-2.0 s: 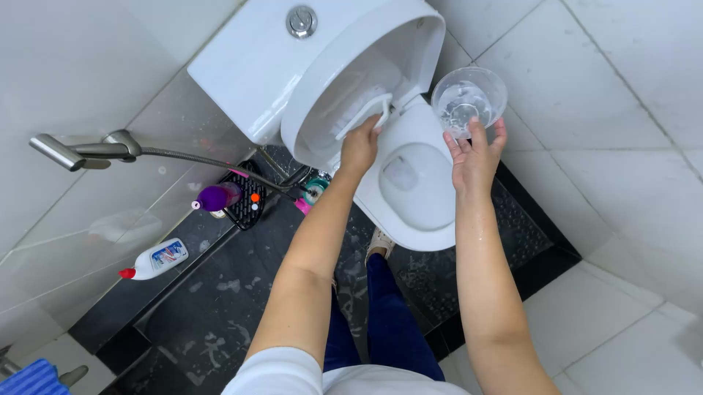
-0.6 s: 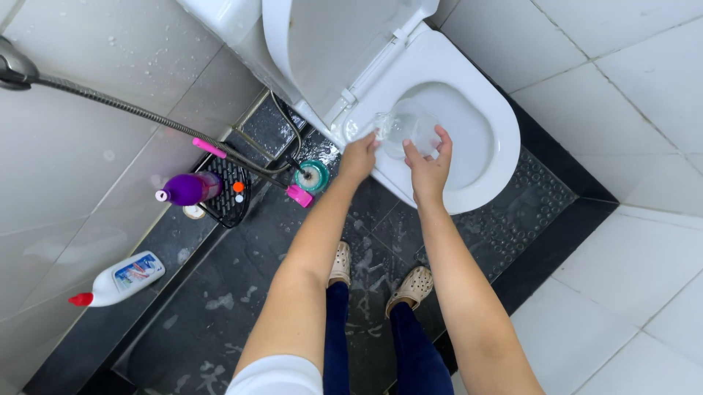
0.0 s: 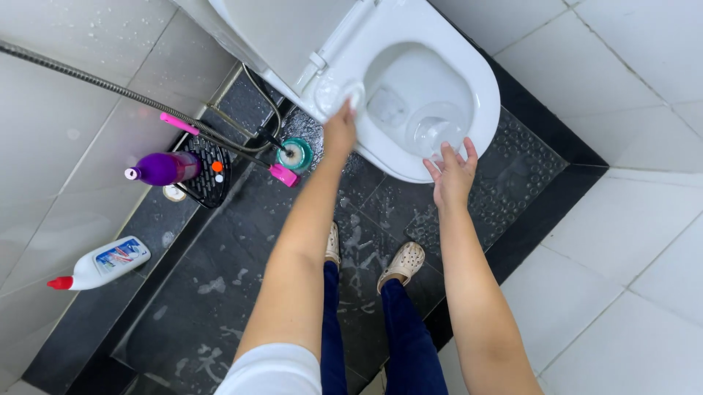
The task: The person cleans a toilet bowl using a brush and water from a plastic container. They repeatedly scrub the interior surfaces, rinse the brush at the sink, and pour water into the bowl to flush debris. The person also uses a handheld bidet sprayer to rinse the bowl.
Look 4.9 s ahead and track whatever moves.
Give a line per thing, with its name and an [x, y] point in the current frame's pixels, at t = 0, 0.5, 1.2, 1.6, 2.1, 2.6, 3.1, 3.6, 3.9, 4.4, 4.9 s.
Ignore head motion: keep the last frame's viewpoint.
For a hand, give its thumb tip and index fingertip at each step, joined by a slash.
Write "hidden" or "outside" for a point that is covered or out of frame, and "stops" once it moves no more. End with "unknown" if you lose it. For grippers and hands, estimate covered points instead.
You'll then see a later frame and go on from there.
white scrub brush: [339, 95] [391, 123] [453, 147] [504, 98] [473, 55] [401, 69] [413, 58] [419, 128] [365, 160] [273, 269] outside
clear round plastic container: [438, 133] [496, 159] [529, 152] [548, 132] [531, 66] [485, 20] [492, 80] [484, 124] [502, 152] [383, 257] outside
left hand: [351, 111]/[349, 98] [394, 132]/[391, 121] [455, 142]/[453, 132] [501, 107]/[505, 95] [472, 69]/[473, 52] [403, 83]/[401, 67] [412, 66]/[411, 49] [417, 133]/[420, 120] [382, 168]/[379, 154] [269, 306]/[262, 282] outside
right hand: [445, 146]/[468, 140] [504, 174]/[523, 169] [541, 165]/[556, 160] [558, 145]/[573, 142] [533, 81]/[557, 76] [463, 56]/[502, 19] [467, 106]/[506, 77] [468, 149]/[503, 123] [500, 176]/[541, 148] [432, 285]/[424, 247] outside

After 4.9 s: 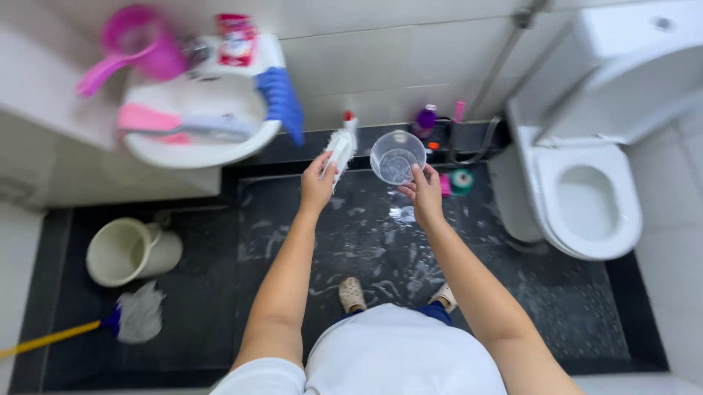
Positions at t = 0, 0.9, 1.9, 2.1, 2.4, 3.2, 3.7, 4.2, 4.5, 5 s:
white scrub brush: [338, 153] [227, 141] [200, 116] stops
clear round plastic container: [398, 158] [227, 109] [383, 138] [443, 169] [518, 187] [635, 139] [610, 121] [467, 99] [354, 87] [225, 126]
left hand: [335, 163]/[334, 152] [208, 127]/[199, 116] [351, 133]/[360, 118] [417, 171]/[430, 160] [488, 195]/[502, 185] [606, 135]/[617, 130] [577, 129]/[584, 123] [447, 122]/[448, 114] [343, 112]/[341, 107] [226, 126]/[223, 123]
right hand: [417, 166]/[419, 164] [238, 114]/[255, 110] [390, 156]/[400, 162] [446, 188]/[452, 194] [520, 207]/[522, 211] [630, 159]/[624, 171] [612, 145]/[609, 151] [487, 117]/[487, 115] [380, 96]/[383, 94] [224, 76]/[220, 71]

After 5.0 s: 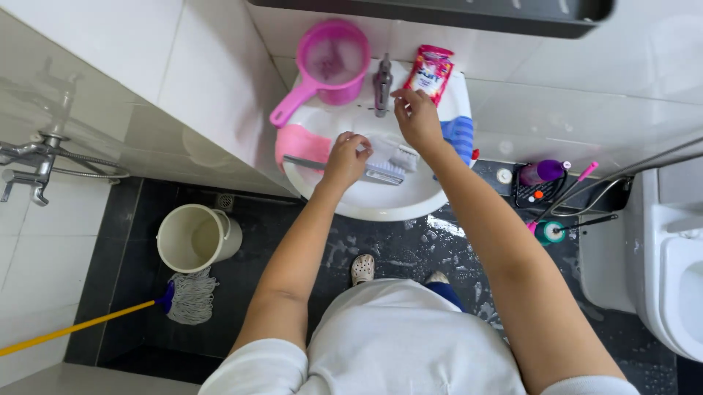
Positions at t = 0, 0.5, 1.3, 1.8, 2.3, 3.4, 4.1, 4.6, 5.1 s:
white scrub brush: [402, 157] [402, 157] [394, 155] [430, 127] [455, 37] outside stops
clear round plastic container: [368, 151] [366, 143] [360, 137] [396, 134] [388, 135] stops
chrome faucet lever: [383, 70] [393, 53] [394, 10] stops
left hand: [370, 153]/[367, 147] [369, 157]/[362, 149] [362, 154]/[354, 148] [389, 154]/[383, 148] [383, 155]/[379, 147] [375, 146]/[375, 140] [383, 117]/[386, 115] stops
right hand: [396, 102]/[392, 94] [423, 78]/[424, 71] [391, 166]/[406, 146] [436, 160]/[450, 157] [463, 89]/[481, 94] [394, 121]/[394, 122] [418, 112]/[418, 109] [419, 111]/[419, 106] [418, 109]/[418, 104]

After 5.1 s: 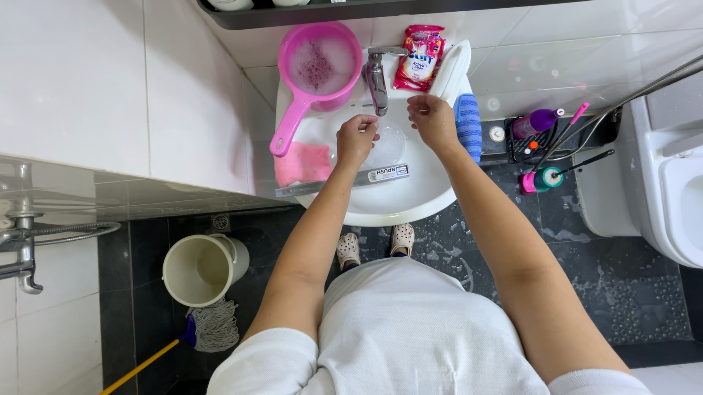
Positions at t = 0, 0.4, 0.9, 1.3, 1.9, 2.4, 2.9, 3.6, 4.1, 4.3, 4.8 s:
clear round plastic container: [382, 144] [383, 142] [382, 145] [384, 146] [385, 147] [374, 140] [380, 160] [593, 281] outside outside outside
chrome faucet lever: [389, 49] [389, 49] [382, 51] [383, 51] [386, 54] [373, 60] [316, 57] [316, 57] hidden hidden hidden
left hand: [376, 124]/[376, 121] [375, 123]/[377, 121] [376, 120]/[378, 120] [373, 124]/[374, 121] [360, 154]/[360, 137] [351, 145]/[354, 128] [353, 161]/[362, 150] [571, 268]/[583, 263] [700, 335]/outside outside outside
right hand: [410, 110]/[409, 105] [412, 99]/[411, 92] [402, 78]/[407, 48] [402, 75]/[401, 49] [411, 77]/[403, 51] [389, 100]/[380, 76] [407, 154]/[410, 145] [608, 305]/[600, 290] outside outside outside

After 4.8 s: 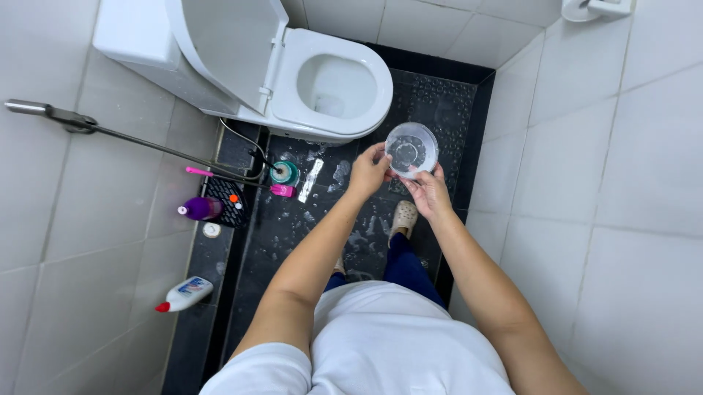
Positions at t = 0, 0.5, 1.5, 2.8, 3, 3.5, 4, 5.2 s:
clear round plastic container: [411, 150] [408, 106] [391, 106] [326, 67] [323, 67] [328, 61] [357, 66] [308, 177]
white toilet seat: [333, 86] [333, 86] [333, 86] [261, 18] [264, 21] [271, 25] stops
left hand: [390, 158]/[388, 145] [380, 101]/[379, 96] [367, 106]/[359, 82] [223, 18]/outside [231, 26]/[231, 7] [261, 36]/[262, 23] [309, 83]/[310, 75] [276, 212]/[271, 202]
right hand: [415, 173]/[427, 155] [413, 122]/[426, 109] [392, 119]/[404, 110] [331, 86]/[349, 72] [329, 87]/[344, 73] [332, 83]/[351, 67] [369, 90]/[379, 67] [332, 189]/[326, 161]

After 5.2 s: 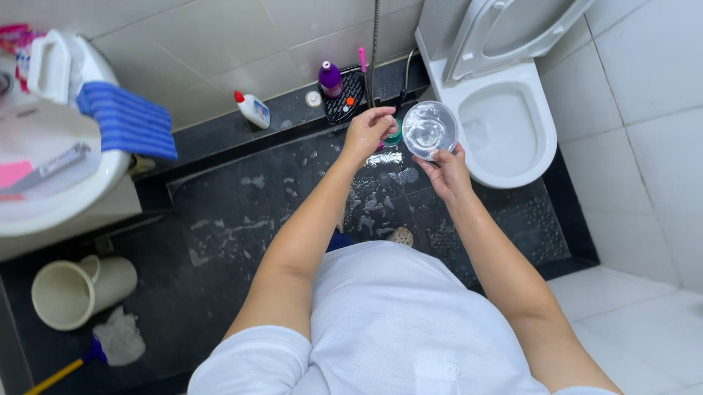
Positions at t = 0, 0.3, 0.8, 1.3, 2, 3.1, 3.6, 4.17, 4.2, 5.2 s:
white scrub brush: [53, 67] [53, 67] [53, 67] [53, 67] hidden [132, 74] [371, 141] [428, 133] [430, 131] [450, 87]
clear round plastic container: [429, 131] [425, 124] [430, 134] [376, 122] [208, 136] [258, 148] [406, 180] [465, 172] [467, 169] [466, 110]
left hand: [390, 117]/[394, 109] [390, 103]/[395, 97] [382, 95]/[389, 90] [331, 101]/[335, 93] [160, 143]/[162, 134] [152, 82]/[142, 54] [366, 127]/[370, 128] [420, 142]/[422, 136] [421, 140]/[423, 134] [437, 105]/[439, 98]
right hand: [435, 156]/[450, 138] [426, 149]/[443, 137] [427, 157]/[445, 146] [382, 146]/[399, 128] [223, 151]/[231, 132] [259, 173]/[285, 155] [400, 203]/[423, 194] [456, 187]/[477, 188] [456, 185]/[478, 186] [462, 119]/[473, 127]

